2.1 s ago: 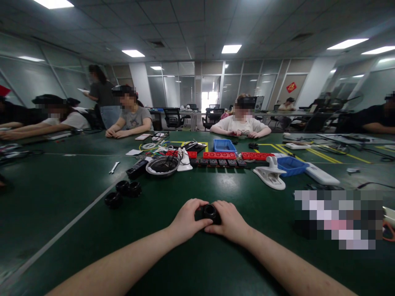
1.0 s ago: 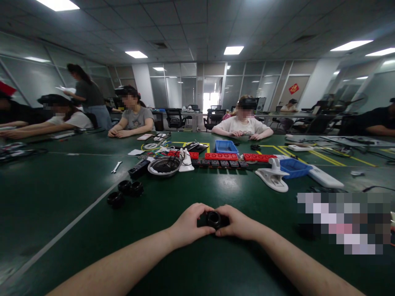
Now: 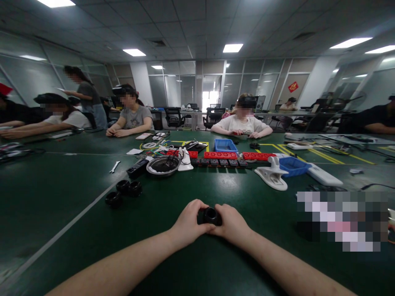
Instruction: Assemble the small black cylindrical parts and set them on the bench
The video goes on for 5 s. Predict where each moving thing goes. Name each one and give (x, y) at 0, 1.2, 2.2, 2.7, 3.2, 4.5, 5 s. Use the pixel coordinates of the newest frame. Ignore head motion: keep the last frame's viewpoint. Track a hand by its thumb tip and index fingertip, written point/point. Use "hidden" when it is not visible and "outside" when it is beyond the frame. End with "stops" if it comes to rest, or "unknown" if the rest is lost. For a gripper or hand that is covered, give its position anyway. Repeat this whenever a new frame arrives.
black cylindrical threaded fitting with nut: (210, 215) (213, 218) (212, 218) (214, 209) (220, 200) (219, 205) (220, 207)
left hand: (212, 228)/(209, 212) (212, 229)/(216, 211) (212, 229)/(216, 209) (216, 219)/(216, 204) (219, 207)/(222, 192) (221, 213)/(218, 200) (222, 216)/(225, 199)
right hand: (207, 231)/(216, 219) (217, 233)/(214, 223) (221, 232)/(208, 213) (212, 223)/(217, 210) (222, 213)/(214, 200) (217, 216)/(216, 202) (227, 219)/(219, 210)

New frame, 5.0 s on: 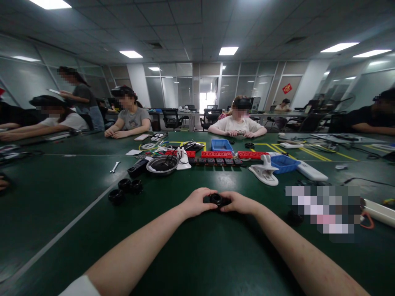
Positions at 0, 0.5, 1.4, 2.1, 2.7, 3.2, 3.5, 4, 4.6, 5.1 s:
right hand: (222, 211)/(215, 203) (212, 208)/(216, 198) (214, 212)/(213, 198) (213, 210)/(213, 200) (213, 206)/(218, 200) (219, 210)/(213, 199) (215, 209)/(218, 202) (218, 210)/(213, 201) (213, 209)/(216, 199) (217, 210)/(219, 202)

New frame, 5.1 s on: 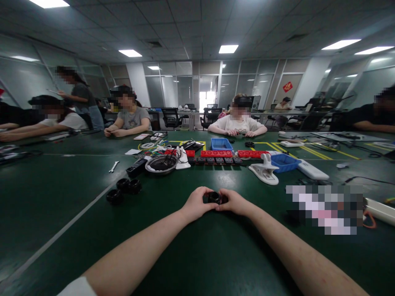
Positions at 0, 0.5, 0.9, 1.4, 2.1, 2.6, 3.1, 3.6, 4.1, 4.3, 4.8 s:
right hand: (216, 210)/(219, 202) (218, 209)/(214, 196) (217, 209)/(217, 200) (211, 205)/(216, 196) (216, 206)/(213, 197) (211, 207)/(211, 195) (217, 207)/(215, 199) (211, 206)/(213, 196) (216, 211)/(214, 201) (212, 207)/(217, 201) (219, 211)/(211, 198)

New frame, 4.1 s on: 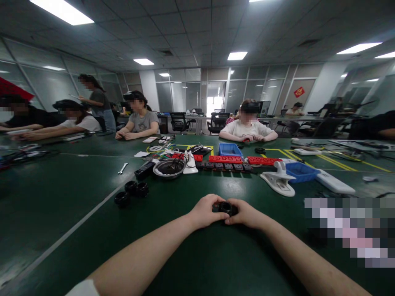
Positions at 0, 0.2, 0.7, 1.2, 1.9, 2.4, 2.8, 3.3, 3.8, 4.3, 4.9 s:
right hand: (226, 223)/(223, 211) (221, 217)/(227, 210) (230, 222)/(221, 208) (220, 217)/(226, 209) (222, 221)/(227, 211) (229, 223)/(220, 211) (222, 218)/(227, 210) (227, 221)/(221, 210) (220, 214)/(224, 207) (226, 218)/(221, 206) (223, 220)/(219, 202)

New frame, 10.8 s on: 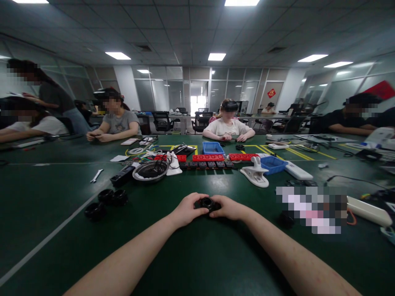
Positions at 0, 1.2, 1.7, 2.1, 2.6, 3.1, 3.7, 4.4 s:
right hand: (211, 216)/(205, 208) (207, 216)/(208, 206) (208, 220)/(205, 205) (211, 218)/(206, 208) (204, 213)/(209, 204) (210, 217)/(206, 207) (208, 214)/(203, 198) (206, 217)/(208, 206)

